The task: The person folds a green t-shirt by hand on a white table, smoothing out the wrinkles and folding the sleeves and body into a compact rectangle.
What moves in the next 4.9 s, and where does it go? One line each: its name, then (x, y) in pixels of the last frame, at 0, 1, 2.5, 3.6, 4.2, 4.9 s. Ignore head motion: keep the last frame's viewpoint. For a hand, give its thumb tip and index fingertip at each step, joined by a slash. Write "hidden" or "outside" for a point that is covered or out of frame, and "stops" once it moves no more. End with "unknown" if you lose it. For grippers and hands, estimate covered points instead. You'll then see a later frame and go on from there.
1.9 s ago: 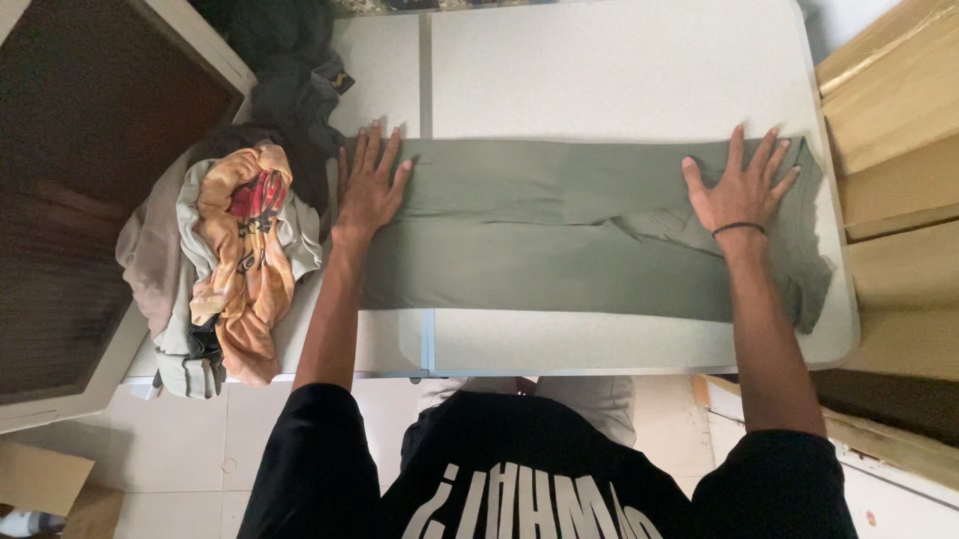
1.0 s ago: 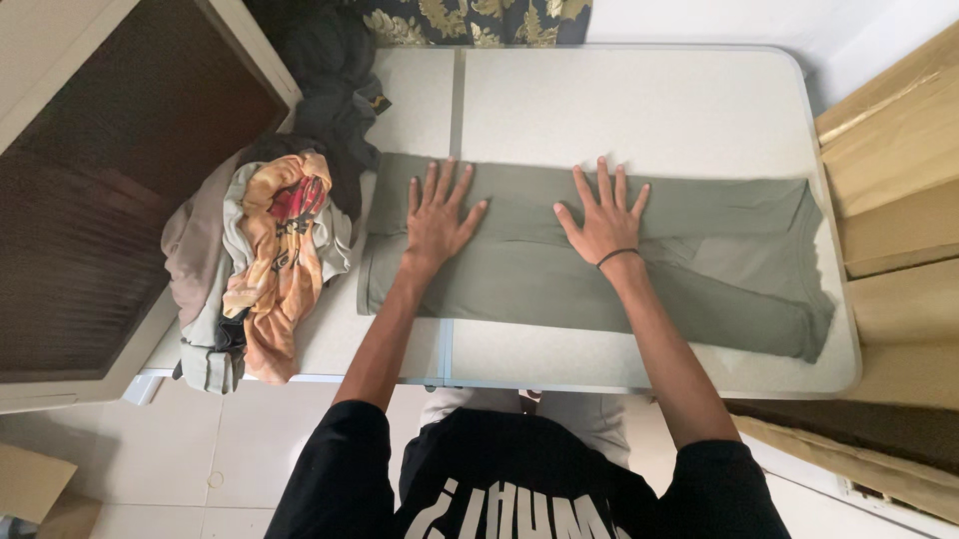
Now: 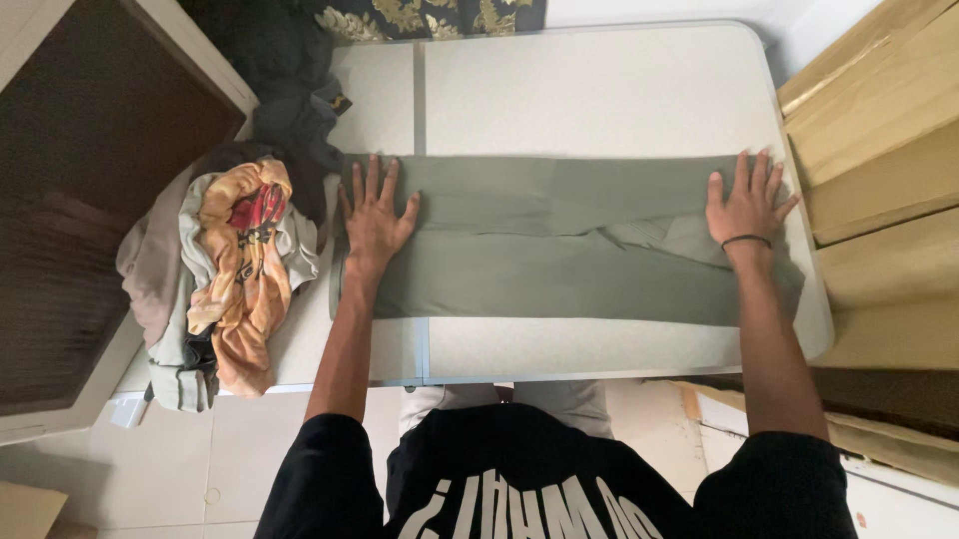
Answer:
left hand: (415, 198)/(393, 160) (574, 211)/(564, 164) (476, 253)/(469, 208) (438, 262)/(425, 219) (404, 256)/(383, 217) (398, 254)/(376, 215)
right hand: (713, 178)/(745, 150) (597, 193)/(616, 159) (626, 257)/(638, 217) (487, 238)/(492, 198) (542, 232)/(548, 198) (694, 233)/(714, 199)

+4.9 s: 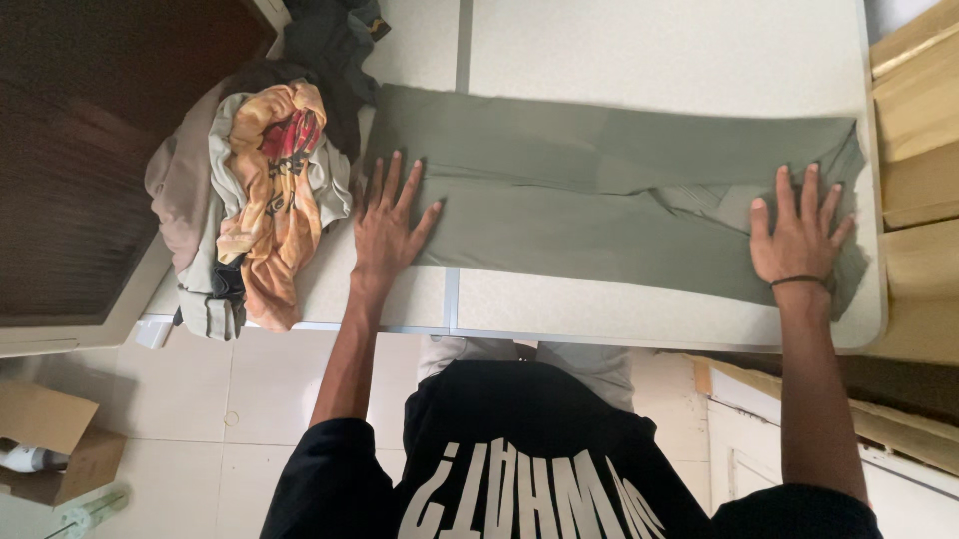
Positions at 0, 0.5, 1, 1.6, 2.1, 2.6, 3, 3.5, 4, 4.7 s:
green t-shirt: (611, 195) (611, 195) (611, 195) (601, 191) (612, 189) (628, 191) (639, 194) (652, 198) (661, 204) (663, 205)
left hand: (437, 206)/(416, 162) (397, 177)/(358, 143) (392, 167)/(369, 159) (394, 165)/(365, 136) (420, 169)/(369, 107) (446, 209)/(397, 151) (450, 252)/(452, 216) (509, 257)/(512, 233) (542, 272)/(547, 250) (560, 171)/(573, 131)
right hand: (755, 205)/(782, 170) (701, 200)/(726, 165) (548, 205)/(555, 178) (427, 176)/(427, 152) (419, 136)/(416, 136) (439, 148)/(435, 124) (467, 143)/(463, 129) (529, 149)/(536, 115) (569, 171)/(582, 133) (609, 215)/(644, 186)

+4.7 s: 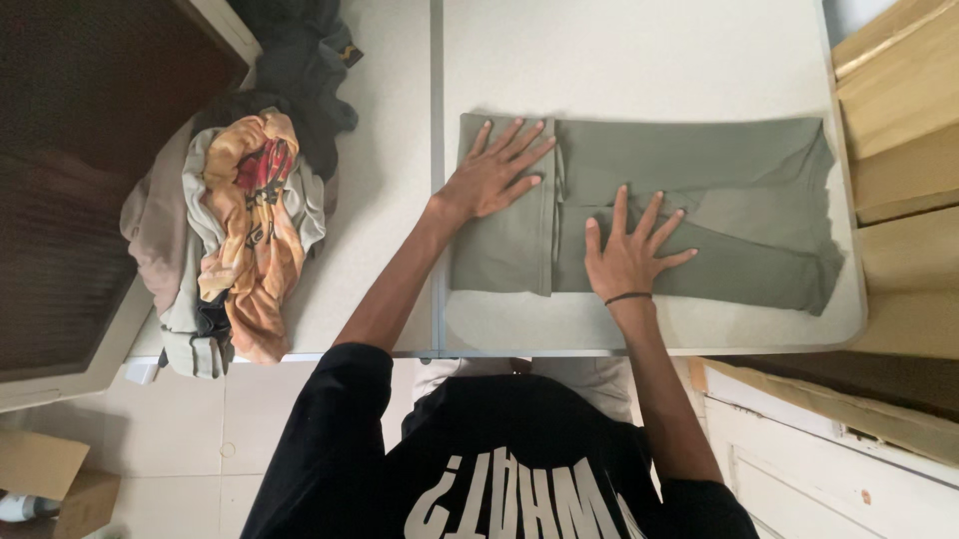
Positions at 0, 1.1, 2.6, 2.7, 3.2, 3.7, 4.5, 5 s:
green t-shirt: (644, 210) (622, 142) stops
left hand: (540, 182)/(550, 143) (501, 161)/(490, 130) (528, 202)/(538, 165) (527, 204)/(536, 164) (485, 173)/(475, 127) (520, 220)/(524, 175) (502, 151)/(486, 117) (498, 132)/(501, 126)
right hand: (592, 223)/(624, 191) (604, 227)/(626, 214) (528, 231)/(547, 188) (531, 233)/(549, 190) (570, 248)/(610, 210) (521, 265)/(554, 220) (598, 239)/(624, 215) (611, 222)/(616, 216)

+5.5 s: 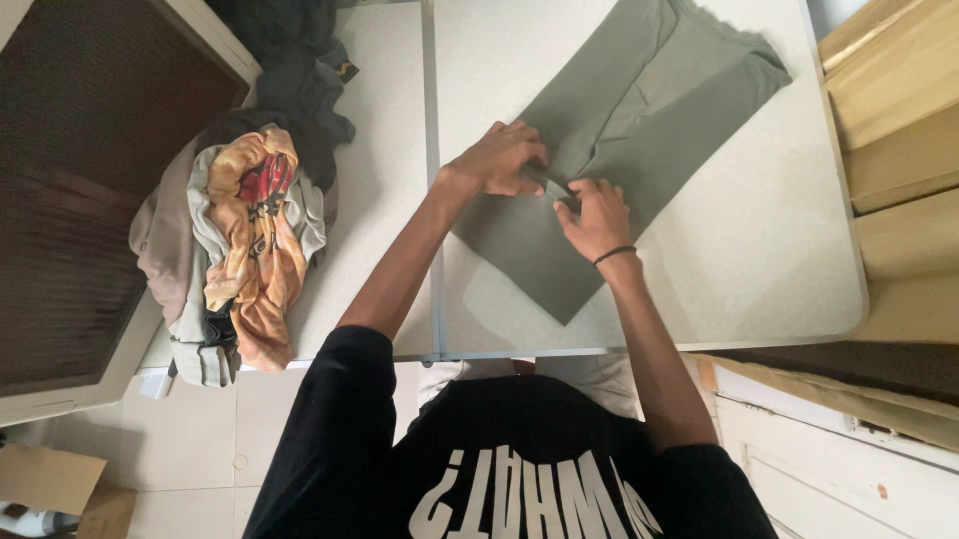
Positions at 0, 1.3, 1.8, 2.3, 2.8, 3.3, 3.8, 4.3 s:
green t-shirt: (614, 147) (609, 145) (607, 146) (607, 146) (607, 146) (608, 151) (631, 133) (631, 127)
left hand: (536, 197)/(539, 169) (530, 182)/(533, 158) (513, 194)/(521, 154) (458, 183)/(449, 138) (429, 229)/(432, 214) (422, 179)/(432, 178) (544, 57)/(548, 56) (541, 97)/(534, 72)
right hand: (560, 205)/(573, 188) (558, 192)/(568, 182) (522, 227)/(539, 183) (559, 261)/(598, 220) (543, 320)/(554, 308) (558, 308)/(567, 295) (669, 197)/(668, 196) (645, 210)/(705, 170)

